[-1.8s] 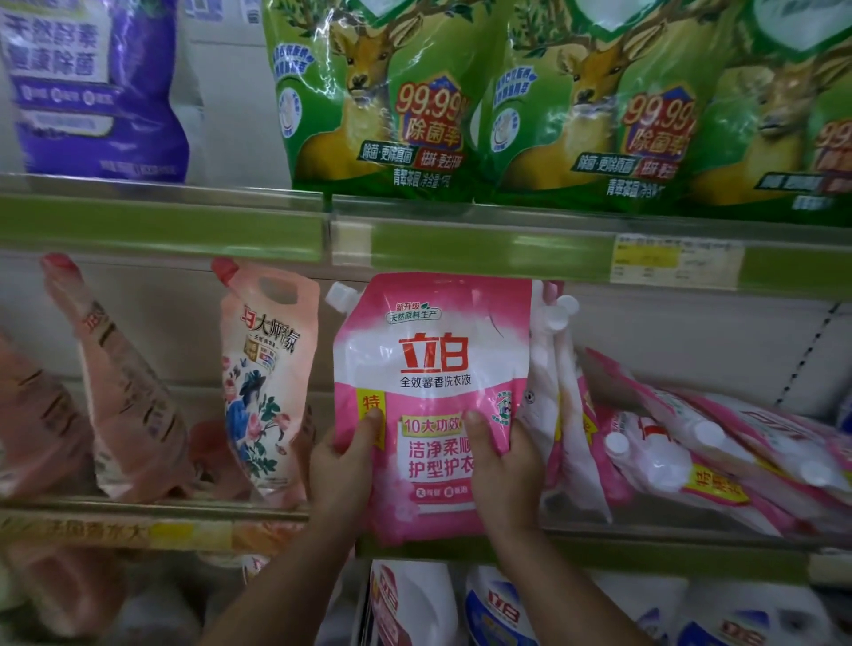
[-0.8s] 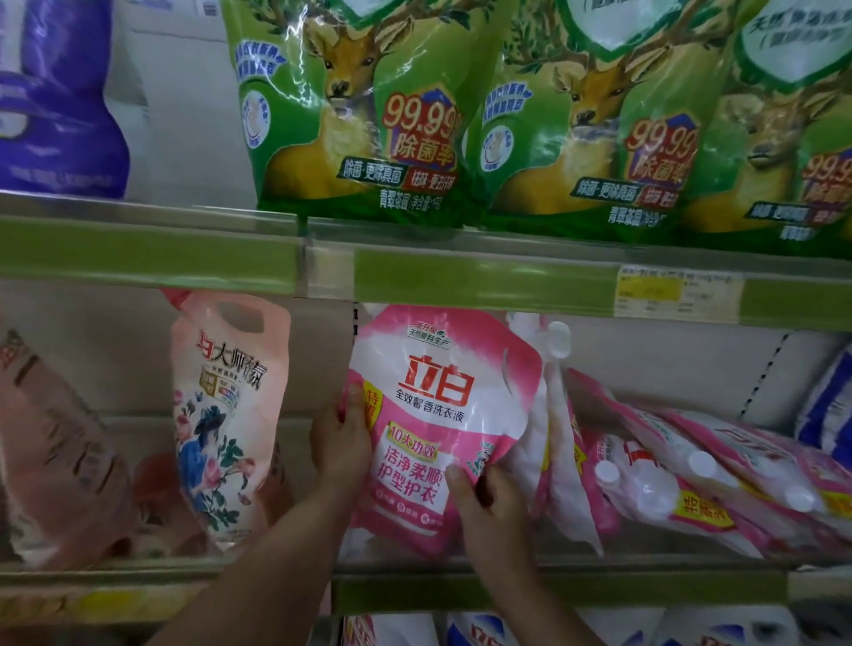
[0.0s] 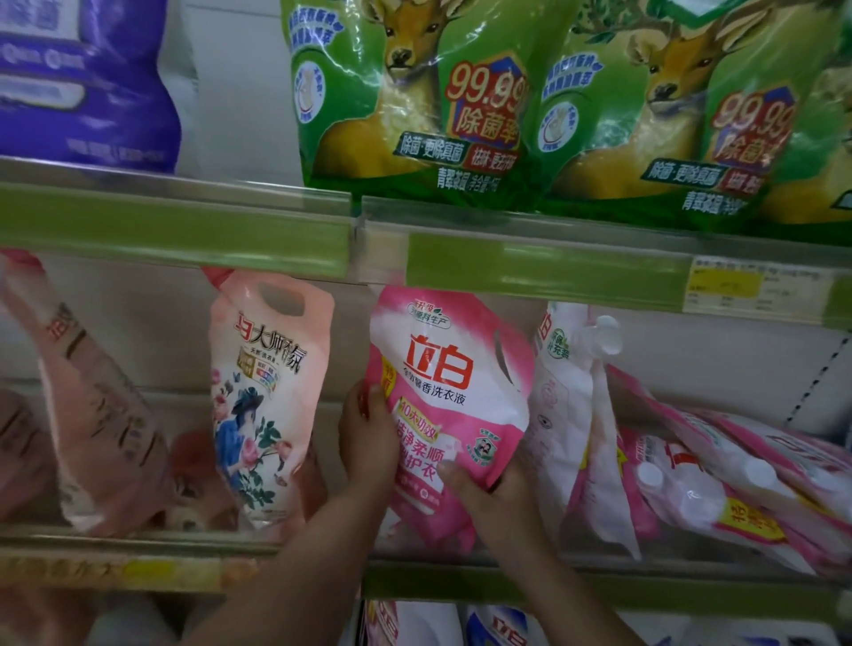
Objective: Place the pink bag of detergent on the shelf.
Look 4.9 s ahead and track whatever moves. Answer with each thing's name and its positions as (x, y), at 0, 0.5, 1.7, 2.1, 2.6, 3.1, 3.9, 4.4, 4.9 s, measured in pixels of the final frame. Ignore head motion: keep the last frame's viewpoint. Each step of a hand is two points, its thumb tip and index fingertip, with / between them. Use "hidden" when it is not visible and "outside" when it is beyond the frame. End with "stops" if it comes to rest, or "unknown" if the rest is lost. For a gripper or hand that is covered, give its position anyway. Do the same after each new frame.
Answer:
pink and white detergent pouch: (437, 406) (425, 403) (418, 395) (418, 399) stops
pink and white detergent pouch: (559, 406) (559, 406) (559, 406) (559, 406) (559, 406) (559, 406) (561, 405) (553, 396) (585, 393)
pink and white detergent pouch: (606, 446) (606, 446) (606, 446) (606, 446) (606, 446) (606, 446) (603, 417) (606, 402) (650, 406)
left hand: (369, 384)/(373, 377) (378, 403)/(378, 395) (405, 445)/(377, 421) (417, 464)/(381, 433) (438, 484)/(405, 451) (524, 560)/(528, 544) (608, 488)/(522, 410) (612, 470)/(522, 399) (605, 449)/(556, 395)
right hand: (435, 463)/(448, 437) (424, 479)/(440, 456) (407, 488)/(434, 449) (430, 499)/(437, 470) (435, 491)/(435, 473) (528, 508)/(530, 495) (586, 461)/(613, 424) (607, 436)/(611, 413) (665, 407)/(668, 383)

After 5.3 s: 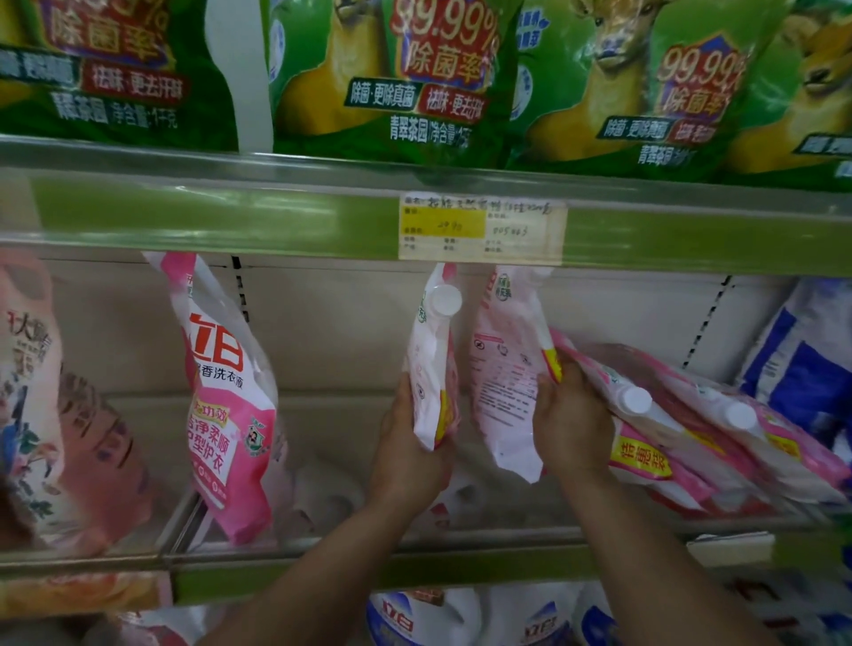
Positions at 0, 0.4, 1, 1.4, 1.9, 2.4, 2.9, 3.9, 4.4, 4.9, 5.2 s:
pink and white detergent pouch: (431, 366) (443, 373) (425, 378) (420, 371) (388, 391) (380, 402) (409, 400) (421, 380) (425, 372) stops
pink and white detergent pouch: (513, 366) (503, 377) (489, 378) (492, 375) (519, 399) stops
left hand: (460, 418)/(426, 371) (466, 429)/(438, 382) (450, 442)/(432, 396) (443, 439)/(432, 404) (390, 468)/(391, 445) (366, 483)/(383, 452) (379, 481)/(406, 453) (421, 426)/(359, 383) (427, 424)/(361, 377) (408, 411)/(359, 378) (396, 400)/(358, 376)
right hand: (546, 372)/(559, 349) (527, 396)/(542, 377) (488, 410)/(520, 388) (450, 428)/(449, 394) (452, 379)/(446, 378) (432, 401)/(418, 410) (454, 409)/(441, 414) (459, 401)/(442, 406) (409, 465)/(435, 424) (407, 454)/(422, 428) (429, 435)/(425, 417)

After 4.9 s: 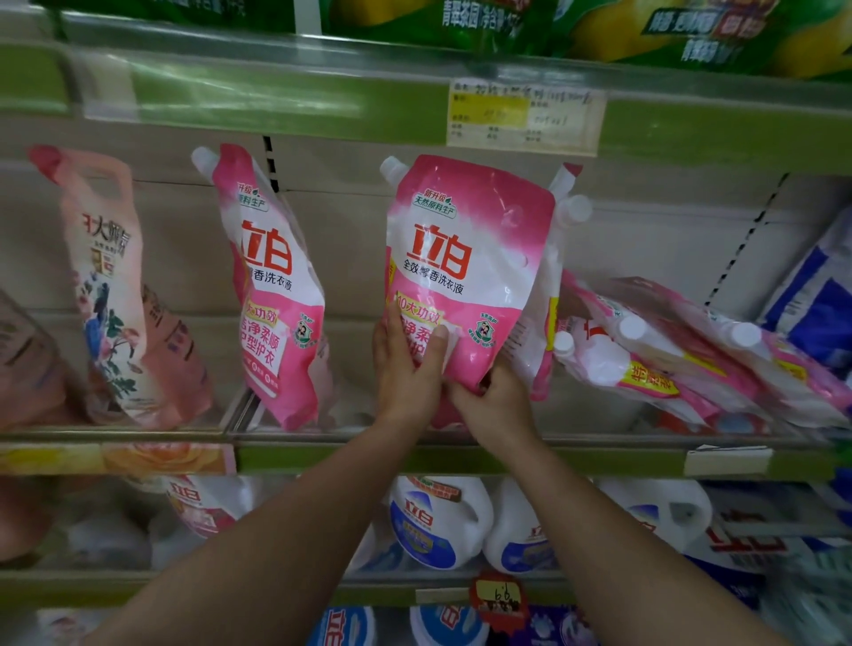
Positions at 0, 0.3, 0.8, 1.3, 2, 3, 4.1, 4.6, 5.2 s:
left hand: (438, 320)/(392, 293) (427, 311)/(391, 292) (432, 317)/(391, 296) (441, 317)/(389, 304) (455, 334)/(415, 315) (468, 370)/(426, 340) (588, 405)/(564, 387) (633, 358)/(629, 375) (646, 366)/(641, 365)
right hand: (437, 359)/(451, 337) (457, 343)/(453, 330) (459, 344)/(452, 343) (452, 348)/(450, 362) (463, 361)/(456, 358) (486, 365)/(470, 365) (606, 372)/(615, 375) (678, 376)/(714, 360) (671, 380)/(719, 313)

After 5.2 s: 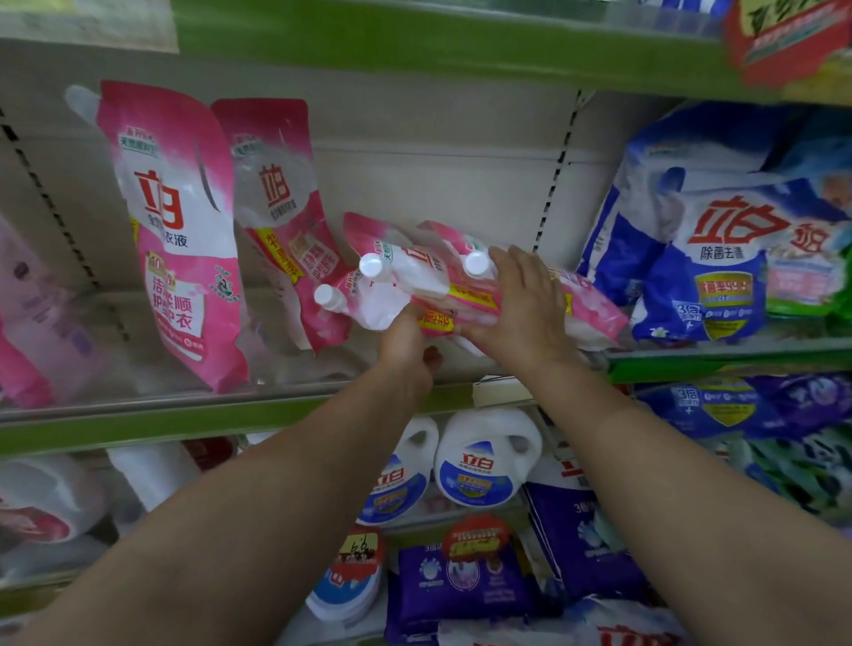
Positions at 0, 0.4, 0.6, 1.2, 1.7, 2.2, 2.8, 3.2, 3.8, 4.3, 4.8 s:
crumpled pink and white detergent pouch: (393, 304) (394, 297) (407, 270) (475, 227) (513, 240) (505, 235) (503, 234) (518, 233) (497, 227) (476, 229) (475, 226)
pink and white detergent pouch: (437, 277) (430, 270) (435, 253) (526, 223) (582, 239) (584, 241) (579, 239) (590, 239) (581, 235) (585, 232) (560, 251)
pink and white detergent pouch: (539, 286) (533, 286) (543, 285) (574, 223) (657, 219) (657, 226) (649, 222) (663, 222) (663, 221) (670, 224) (587, 303)
left hand: (433, 306)/(434, 305) (439, 299)/(435, 299) (450, 289)/(440, 273) (500, 262)/(484, 223) (543, 263)/(512, 210) (524, 305)/(489, 247) (512, 316)/(485, 262) (528, 318)/(501, 258) (536, 316)/(489, 251) (524, 324)/(479, 255) (516, 315)/(471, 254)
right hand: (451, 317)/(491, 247) (457, 303)/(483, 244) (470, 292)/(494, 239) (557, 218)/(562, 204) (646, 195)/(654, 198) (624, 246)/(625, 265) (572, 292)/(615, 286) (577, 286)/(617, 279) (572, 288)/(638, 282) (568, 285)/(606, 288) (500, 300)/(529, 295)

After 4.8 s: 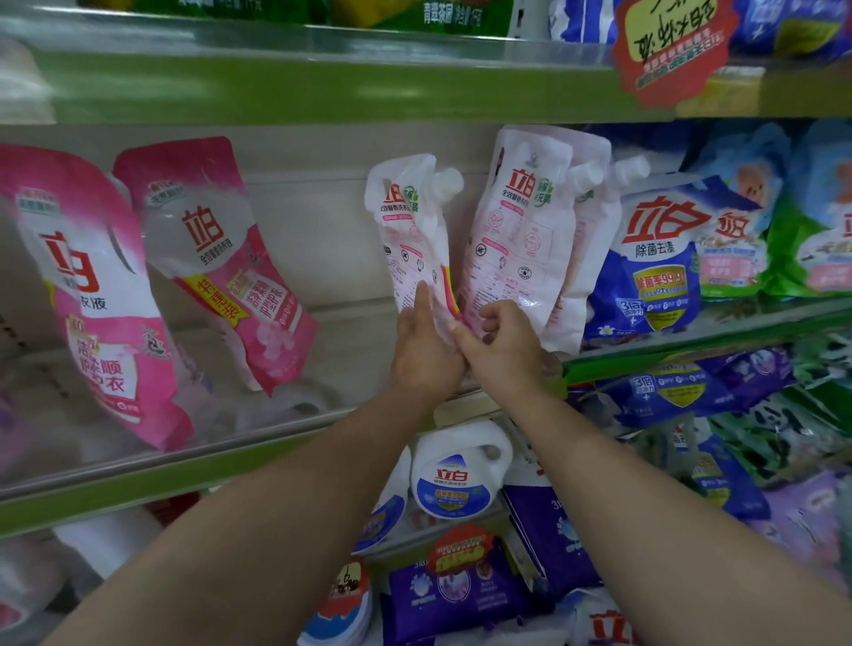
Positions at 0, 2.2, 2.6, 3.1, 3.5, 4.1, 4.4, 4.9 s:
pink and white detergent pouch: (93, 296) (51, 310) (29, 308) stops
pink and white detergent pouch: (224, 264) hidden hidden hidden (219, 281) (269, 286) (273, 277) (242, 279)
right hand: (448, 321)/(476, 313) (101, 366)/(98, 344) (89, 392)/(113, 344) (257, 270)/(269, 286) (294, 279)/(319, 282) (308, 260)/(297, 290) (331, 259)/(311, 291) (246, 301)/(248, 298)

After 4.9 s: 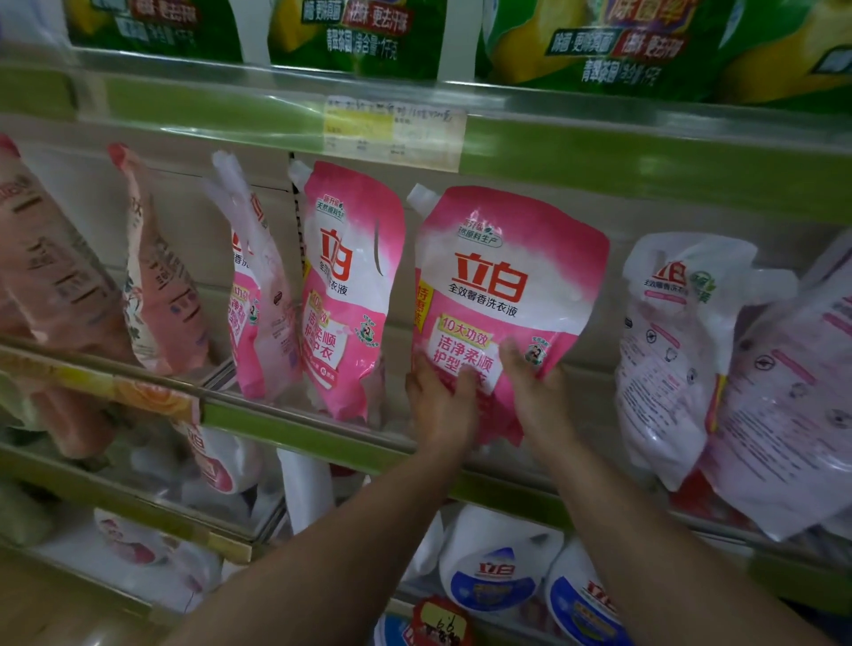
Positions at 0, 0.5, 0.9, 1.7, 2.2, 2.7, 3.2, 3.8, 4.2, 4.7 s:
pink and white detergent pouch: (493, 313) (462, 311) (467, 308) (462, 306) (461, 307) stops
crumpled pink and white detergent pouch: (675, 353) (675, 353) (675, 353) (675, 353) (675, 353) (675, 353) (675, 353) (672, 340) (656, 332) (648, 368)
left hand: (465, 360)/(424, 342) (426, 354)/(396, 336) (431, 355)/(400, 336) (429, 360)/(397, 338) (440, 365)/(407, 341) (511, 415)/(503, 406) (594, 452)/(579, 424) (750, 432)/(660, 373) (697, 394)/(660, 356) (619, 360)/(636, 397)
right hand: (497, 337)/(490, 331) (440, 377)/(456, 352) (448, 377)/(458, 360) (447, 391)/(455, 367) (443, 380)/(458, 354) (502, 413)/(512, 400) (648, 442)/(668, 440) (794, 459)/(798, 436) (773, 436)/(781, 419) (713, 397)/(700, 400)

